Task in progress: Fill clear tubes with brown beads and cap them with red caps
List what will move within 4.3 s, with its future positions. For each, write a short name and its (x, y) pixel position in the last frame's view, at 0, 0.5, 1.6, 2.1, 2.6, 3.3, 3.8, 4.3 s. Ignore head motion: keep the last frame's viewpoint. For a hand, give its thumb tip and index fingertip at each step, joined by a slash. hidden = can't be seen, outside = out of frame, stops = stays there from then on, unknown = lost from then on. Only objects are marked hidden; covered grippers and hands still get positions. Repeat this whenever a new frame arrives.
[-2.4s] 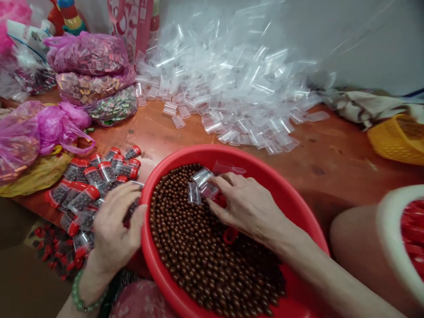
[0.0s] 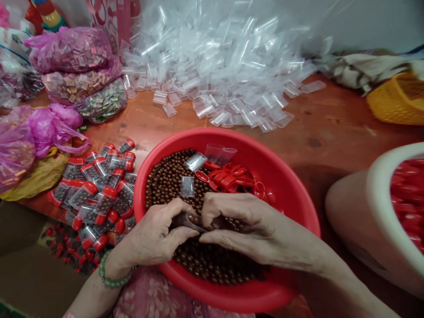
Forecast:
clear plastic tube: (187, 222) (196, 235) (184, 209) (175, 211) (174, 210) (177, 208) (177, 217) (184, 218)
red plastic cap: hidden hidden (215, 212) (202, 216) (202, 207) (200, 209) (182, 209) (188, 206)
left hand: (195, 231)/(196, 228) (204, 243)/(211, 233) (203, 220)/(201, 213) (201, 218)/(199, 211) (197, 212)/(198, 206) (203, 218)/(202, 200) (215, 230)/(207, 238) (210, 234)/(203, 228)
right hand: (199, 237)/(215, 236) (244, 210)/(240, 206) (221, 212)/(212, 210) (210, 226)/(206, 221) (206, 212)/(201, 200) (210, 215)/(195, 202) (187, 213)/(177, 205) (197, 212)/(186, 206)

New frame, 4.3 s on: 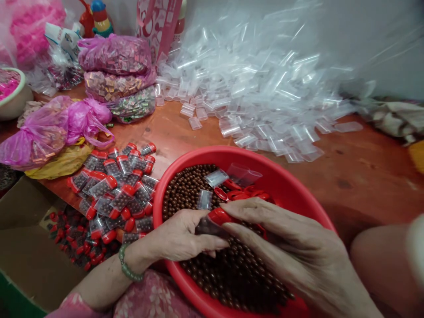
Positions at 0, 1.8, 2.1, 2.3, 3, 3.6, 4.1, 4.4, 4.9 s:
clear plastic tube: (209, 228) (206, 215) (208, 214) (208, 215) (204, 214) (206, 217) (211, 223) (202, 221) (210, 222)
red plastic cap: (221, 216) (235, 209) (241, 210) (244, 203) (209, 202) (209, 207) (213, 204) (205, 205) (209, 207)
left hand: (239, 250)/(228, 242) (227, 226)/(228, 221) (226, 227)/(227, 213) (229, 229)/(229, 216) (225, 231)/(220, 228) (218, 231)/(222, 227) (216, 210)/(229, 226) (198, 182)/(223, 209) (205, 195)/(213, 211)
right hand: (228, 224)/(222, 215) (245, 216)/(236, 206) (252, 217)/(246, 205) (250, 211)/(245, 196) (215, 212)/(208, 204) (211, 226)/(205, 203) (201, 224)/(204, 191) (197, 224)/(199, 192) (200, 227)/(200, 201)

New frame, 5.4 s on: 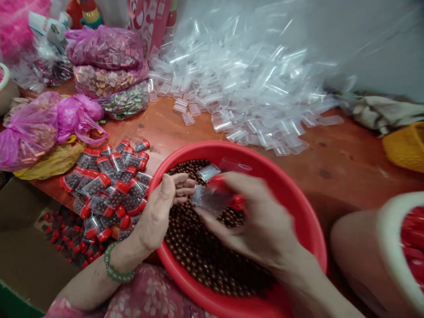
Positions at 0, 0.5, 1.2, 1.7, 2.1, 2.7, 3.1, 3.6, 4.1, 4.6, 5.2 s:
clear plastic tube: (199, 192) (199, 192) (199, 192) (200, 192) (194, 203) (192, 228) (204, 240) (205, 218) (200, 211) (189, 207) (190, 204)
red plastic cap: (219, 184) (207, 185) hidden hidden hidden hidden hidden hidden hidden hidden hidden
red plastic cap: hidden hidden hidden hidden hidden hidden hidden (217, 183) (227, 190) (212, 209) (209, 206)
left hand: (172, 173)/(195, 181) (181, 173)/(211, 196) (115, 178)/(121, 181) (158, 190)/(157, 174) (172, 203)/(183, 196) (188, 241)/(196, 213) (209, 238)/(228, 228) (214, 225)/(221, 220) (214, 220)/(215, 217) (213, 216)/(203, 212) (210, 213)/(205, 211)
right hand: (213, 206)/(228, 173) (199, 208)/(206, 177) (238, 200)/(233, 191) (200, 202)/(199, 192) (190, 201)/(190, 203) (190, 219)/(193, 226) (192, 219)/(199, 232) (222, 190)/(216, 188) (234, 178)/(228, 174) (216, 197)/(214, 195) (208, 215)/(201, 194)

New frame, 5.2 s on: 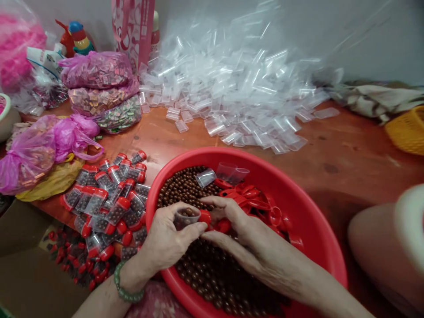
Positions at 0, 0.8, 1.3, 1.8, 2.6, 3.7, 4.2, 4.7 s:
clear plastic tube: (186, 217) (188, 223) (188, 228) (184, 228) (179, 225) (187, 231) (179, 231) (183, 242)
red plastic cap: (206, 217) (210, 214) (201, 223) (194, 221) (188, 214) (196, 221) (187, 222) (190, 219)
left hand: (207, 225)/(203, 223) (210, 229)/(206, 231) (212, 234)/(212, 236) (222, 237)/(224, 238) (217, 237)/(210, 241) (215, 247)/(214, 247) (210, 252)/(195, 248) (186, 195)/(203, 244)
right hand: (206, 228)/(198, 205) (209, 218)/(199, 206) (212, 229)/(195, 223) (199, 226)/(189, 220) (186, 249)/(184, 208) (202, 229)/(191, 224) (197, 235)/(187, 228) (188, 243)/(184, 208)

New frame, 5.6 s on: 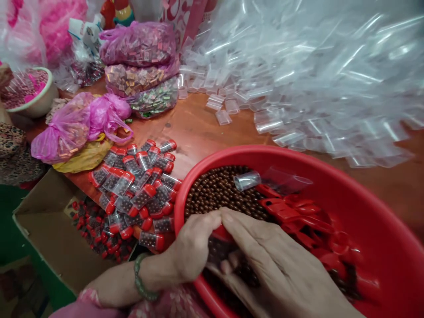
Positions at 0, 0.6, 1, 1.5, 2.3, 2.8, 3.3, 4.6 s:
clear plastic tube: (247, 181) (243, 177) hidden hidden (271, 235) (262, 235) (252, 229) (250, 236)
left hand: (218, 215)/(236, 235) (153, 186)/(150, 165) (211, 202)/(223, 185) (212, 204)/(225, 185) (260, 239)/(270, 227) (260, 248)/(264, 237) (246, 237)/(250, 237) (276, 256)/(292, 253)
right hand: (222, 259)/(222, 218) (257, 180)/(240, 172) (239, 190)/(231, 191) (216, 230)/(200, 216) (298, 265)/(268, 227) (282, 254)/(274, 244) (280, 256)/(287, 266) (290, 254)/(297, 241)

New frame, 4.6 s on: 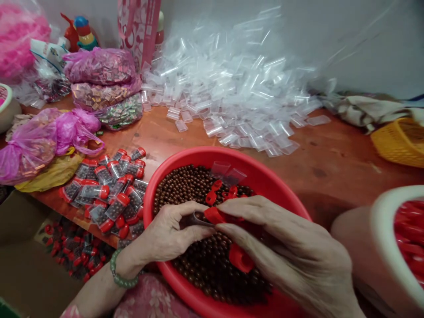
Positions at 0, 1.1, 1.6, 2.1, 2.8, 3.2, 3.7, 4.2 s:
clear plastic tube: (195, 220) (190, 218) (183, 209) (188, 213) (182, 213) (184, 214) (185, 222) (181, 251)
red plastic cap: (215, 216) (195, 211) (194, 204) (194, 204) (183, 199) (183, 199) (187, 202) (182, 231)
left hand: (216, 233)/(226, 227) (202, 226)/(196, 229) (195, 200)/(195, 213) (202, 210)/(203, 221) (194, 203)/(195, 215) (197, 202)/(196, 214) (186, 190)/(196, 218) unknown
right hand: (221, 227)/(218, 215) (207, 223)/(195, 216) (210, 216)/(212, 198) (192, 233)/(189, 196) (175, 220)/(180, 194) (176, 219)/(181, 193) (174, 219)/(181, 193) (175, 244)/(169, 216)

